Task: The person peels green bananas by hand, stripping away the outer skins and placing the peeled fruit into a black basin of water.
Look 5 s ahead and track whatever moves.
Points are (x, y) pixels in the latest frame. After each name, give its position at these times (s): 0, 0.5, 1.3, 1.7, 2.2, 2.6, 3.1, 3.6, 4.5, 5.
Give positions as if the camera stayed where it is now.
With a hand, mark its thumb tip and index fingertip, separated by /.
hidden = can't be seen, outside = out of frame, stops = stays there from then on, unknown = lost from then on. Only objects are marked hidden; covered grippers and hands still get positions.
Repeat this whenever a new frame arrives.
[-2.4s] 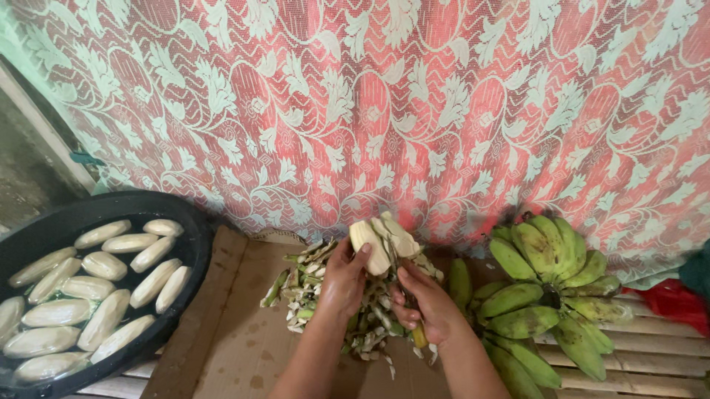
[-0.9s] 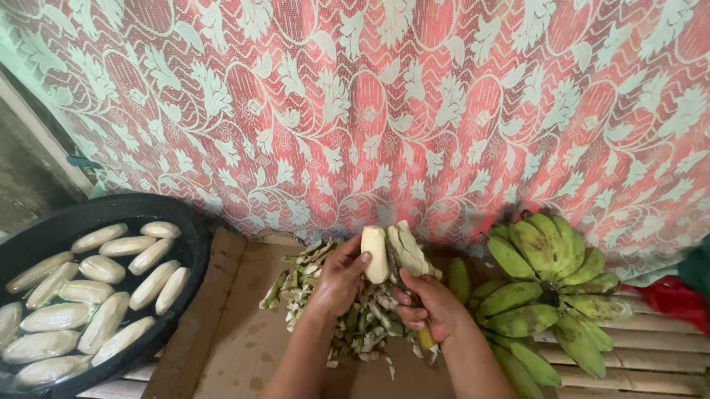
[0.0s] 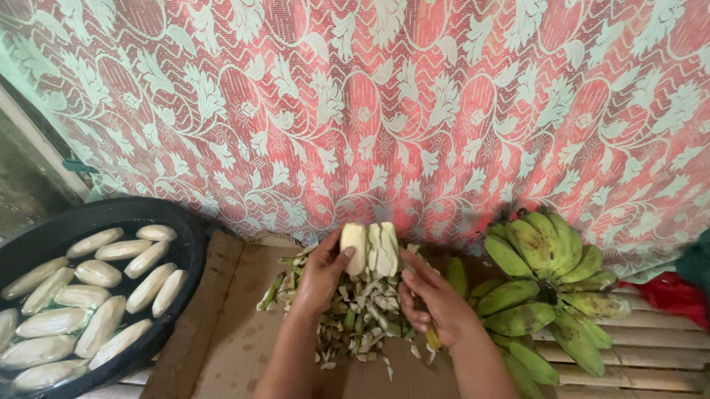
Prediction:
peeled banana: (354, 248) (376, 262) (371, 252) (352, 239) (356, 244) (358, 244) (358, 243) (360, 248) (324, 252) (366, 263)
yellow-handled knife: (417, 301) (411, 300) (418, 289) (395, 286) (392, 294) (394, 294) (399, 297) (403, 297) (423, 285) (385, 287)
left hand: (354, 250)/(354, 228) (374, 266)/(373, 239) (366, 250)/(367, 233) (341, 238)/(341, 221) (347, 244)/(350, 222) (348, 244)/(352, 222) (365, 251)/(360, 226) (365, 256)/(357, 225) (326, 255)/(324, 232) (363, 269)/(364, 240)
right hand: (408, 272)/(404, 267) (403, 271)/(400, 243) (415, 259)/(408, 242) (386, 275)/(386, 257) (382, 280)/(380, 255) (394, 272)/(383, 261) (386, 280)/(386, 258) (392, 274)/(384, 261) (416, 266)/(412, 271) (375, 284)/(381, 249)

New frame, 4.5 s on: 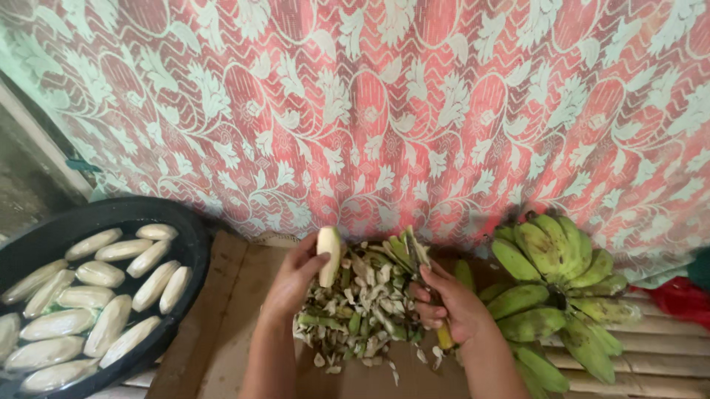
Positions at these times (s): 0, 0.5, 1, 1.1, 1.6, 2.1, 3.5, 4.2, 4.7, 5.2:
peeled banana: (328, 256) (371, 267) (382, 268) (383, 269) (380, 267) (380, 269) (377, 251) (358, 243) (367, 245) (368, 245)
yellow-handled knife: (429, 290) (390, 292) (409, 301) (411, 302) (404, 301) (413, 302) (401, 299) (392, 289) (398, 287) (397, 292)
left hand: (330, 259)/(329, 236) (368, 274)/(369, 244) (384, 281)/(384, 245) (382, 280)/(383, 246) (381, 277)/(382, 247) (377, 278)/(378, 245) (382, 265)/(369, 236) (354, 249)/(351, 225) (369, 254)/(360, 229) (374, 256)/(369, 229)
right hand: (422, 271)/(418, 276) (380, 290)/(386, 253) (403, 277)/(400, 252) (407, 276)/(400, 254) (395, 281)/(396, 254) (406, 276)/(393, 257) (394, 276)/(394, 251) (384, 288)/(387, 253) (394, 277)/(396, 254) (387, 284)/(393, 253)

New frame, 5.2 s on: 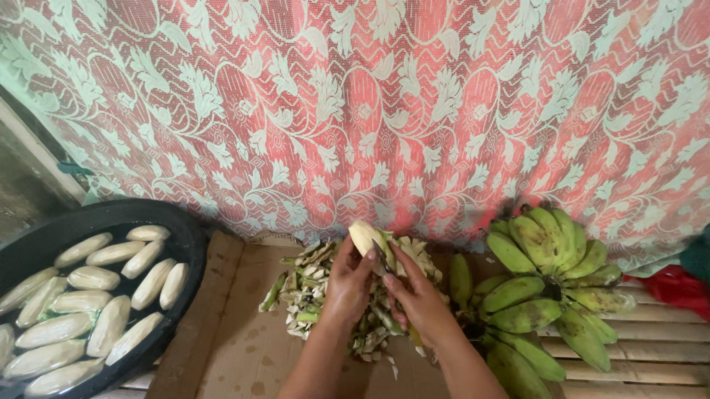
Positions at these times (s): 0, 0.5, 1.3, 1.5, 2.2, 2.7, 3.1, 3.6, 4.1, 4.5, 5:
peeled banana: (366, 241) (377, 249) (361, 241) (361, 245) (364, 247) (371, 256) (376, 262) (378, 263) (367, 257) (372, 256) (371, 261)
yellow-handled knife: (396, 287) (416, 286) (392, 280) (414, 295) (386, 285) (393, 281) (400, 279) (401, 284) (387, 290) (391, 288) (406, 268)
left hand: (372, 252)/(368, 225) (379, 257)/(374, 231) (359, 245)/(361, 229) (356, 245)/(358, 224) (352, 247)/(361, 224) (359, 252)/(369, 233) (361, 256)/(375, 238) (366, 258)/(380, 241) (354, 250)/(370, 234) (357, 252)/(371, 235) (358, 246)/(379, 240)
right hand: (386, 279)/(391, 248) (414, 261)/(408, 252) (382, 278)/(387, 245) (402, 272)/(401, 246) (376, 297)/(381, 248) (382, 292)/(391, 243) (388, 292)/(397, 240) (398, 289)/(404, 241) (382, 302)/(391, 247) (384, 296)/(395, 244) (391, 280)/(409, 232)

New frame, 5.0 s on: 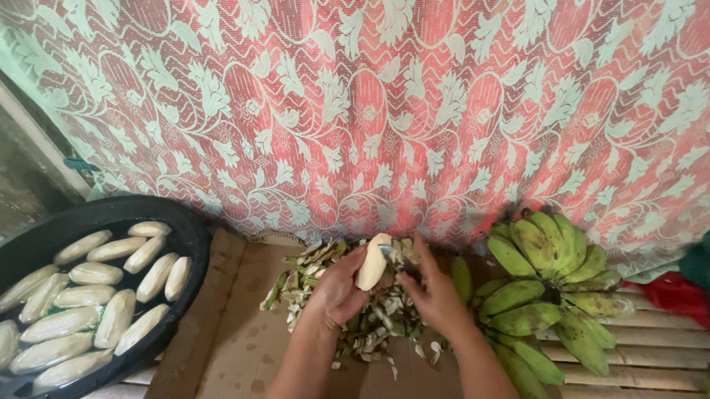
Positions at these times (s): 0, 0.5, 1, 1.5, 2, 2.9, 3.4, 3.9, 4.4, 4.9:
peeled banana: (373, 262) (381, 268) (381, 271) (379, 269) (378, 265) (370, 249) (373, 249) (377, 252) (377, 249) (357, 253)
yellow-handled knife: (408, 268) (404, 282) (409, 278) (419, 283) (421, 274) (402, 294) (405, 292) (400, 289) (404, 293) (379, 290)
left hand: (361, 246)/(381, 241) (370, 255)/(389, 249) (369, 257)/(388, 250) (367, 255)/(387, 251) (368, 250)/(384, 243) (367, 258)/(360, 233) (365, 257)/(359, 234) (377, 263)/(369, 238) (377, 263)/(366, 237) (340, 240)/(359, 227)
right hand: (393, 281)/(411, 233) (395, 291)/(408, 240) (402, 286)/(402, 247) (417, 263)/(402, 257) (407, 266)/(416, 237) (403, 270)/(395, 259) (408, 267)/(398, 262) (396, 275)/(402, 248) (406, 268)/(406, 250) (369, 297)/(374, 250)

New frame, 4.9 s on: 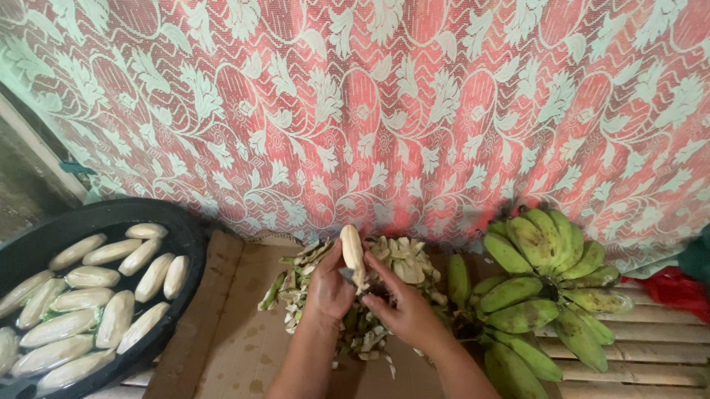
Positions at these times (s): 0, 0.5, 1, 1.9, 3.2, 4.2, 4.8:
peeled banana: (353, 253) (366, 262) (365, 264) (373, 279) (377, 276) (377, 275) (368, 273)
yellow-handled knife: (375, 289) (385, 278) (397, 280) (404, 275) (397, 282) (420, 286) (397, 277)
left hand: (336, 239)/(355, 227) (353, 245)/(371, 233) (355, 243)/(376, 241) (369, 257)/(387, 247) (371, 256)/(387, 248) (368, 254)/(387, 249) (358, 250)/(377, 247)
right hand: (365, 297)/(370, 249) (374, 286)/(387, 240) (383, 286)/(398, 237) (393, 283)/(393, 249) (384, 291)/(394, 246) (411, 265)/(407, 254) (384, 284)/(389, 241)

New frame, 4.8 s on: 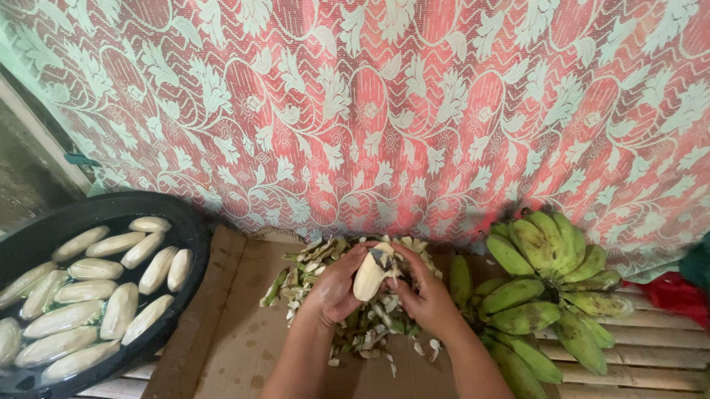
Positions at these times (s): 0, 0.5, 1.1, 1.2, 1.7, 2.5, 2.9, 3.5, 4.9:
peeled banana: (372, 272) (372, 272) (368, 273) (368, 271) (361, 237) (382, 247) (384, 246) (387, 247) (371, 262)
yellow-handled knife: (401, 276) (398, 280) (406, 272) (411, 272) (385, 288) (402, 278) (403, 279) (401, 282) (397, 279)
left hand: (362, 248)/(381, 246) (361, 248)/(380, 246) (358, 247)/(377, 248) (357, 246)/(375, 247) (349, 239)/(342, 223) (382, 256)/(371, 238) (377, 254)/(366, 236) (386, 260)/(374, 242) (360, 244)/(377, 234)
right hand: (387, 283)/(393, 240) (392, 289)/(393, 249) (396, 280)/(397, 246) (400, 278)/(399, 245) (379, 276)/(388, 256) (398, 268)/(416, 246) (403, 265)/(411, 244) (397, 269)/(414, 243) (388, 292)/(400, 245)

